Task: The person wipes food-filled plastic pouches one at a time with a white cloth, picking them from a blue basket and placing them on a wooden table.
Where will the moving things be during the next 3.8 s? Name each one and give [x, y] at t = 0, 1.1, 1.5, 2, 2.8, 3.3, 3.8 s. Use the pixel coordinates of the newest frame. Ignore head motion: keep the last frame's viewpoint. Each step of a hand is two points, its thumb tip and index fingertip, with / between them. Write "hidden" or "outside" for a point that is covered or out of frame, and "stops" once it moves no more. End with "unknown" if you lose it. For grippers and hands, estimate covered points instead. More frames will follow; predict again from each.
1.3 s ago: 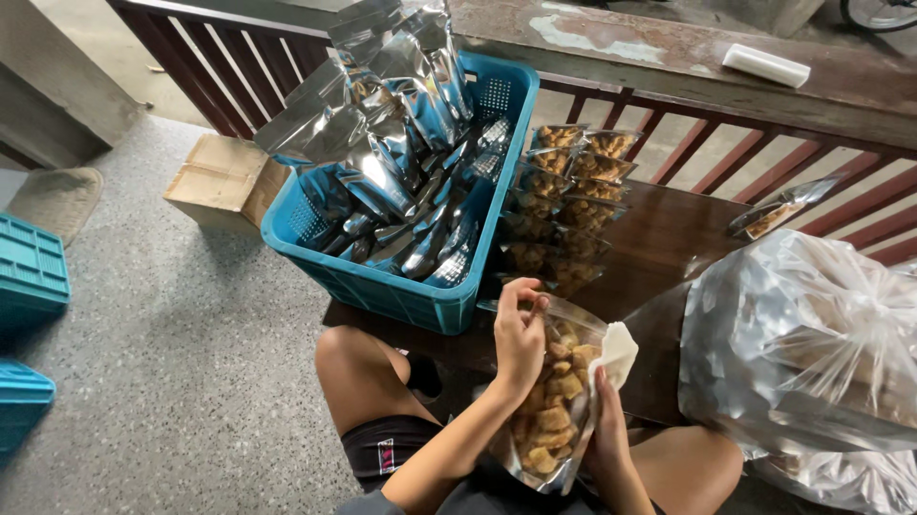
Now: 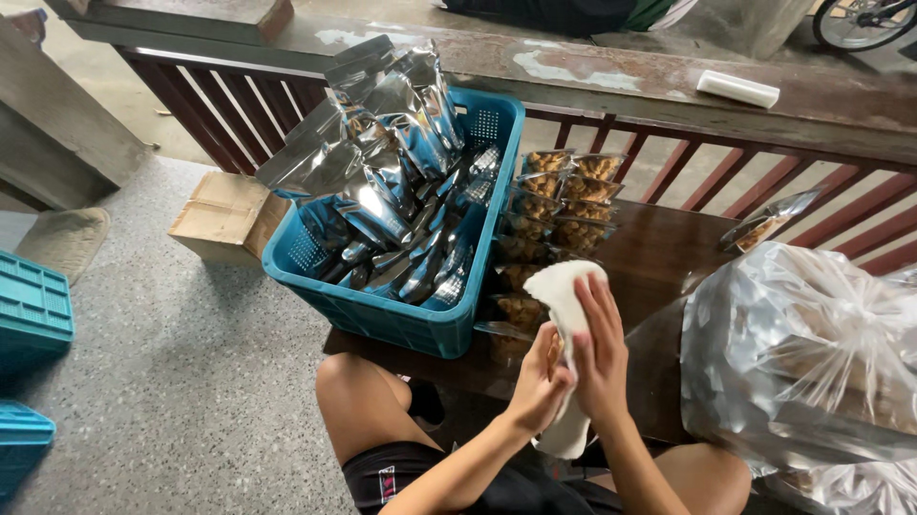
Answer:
white cloth: [569, 336] [557, 318] [592, 360] [631, 337] [612, 402] [625, 375] [562, 358]
clear and silver snack pouch: [556, 358] [522, 292] [548, 323] [578, 303] [598, 348] [603, 328] [565, 312]
left hand: [560, 373]/[575, 319] [519, 304]/[524, 279] [506, 283]/[544, 280] [541, 316]/[569, 293] [567, 321]/[566, 293] [591, 318]/[584, 307] [564, 310]/[560, 290]
right hand: [572, 333]/[586, 286] [541, 346]/[581, 314] [616, 377]/[566, 357] [551, 362]/[567, 314] [633, 370]/[611, 375] [623, 344]/[619, 321] [579, 319]/[578, 302]

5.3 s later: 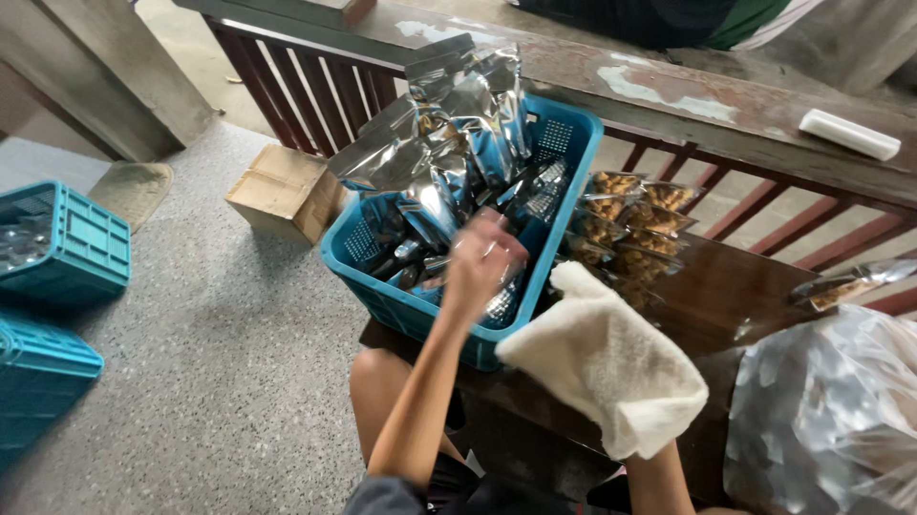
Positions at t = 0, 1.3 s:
white cloth: [609, 360] [674, 446]
left hand: [511, 260]/[495, 255] [615, 443]/[636, 427]
right hand: [603, 349]/[610, 334] [643, 406]/[630, 389]

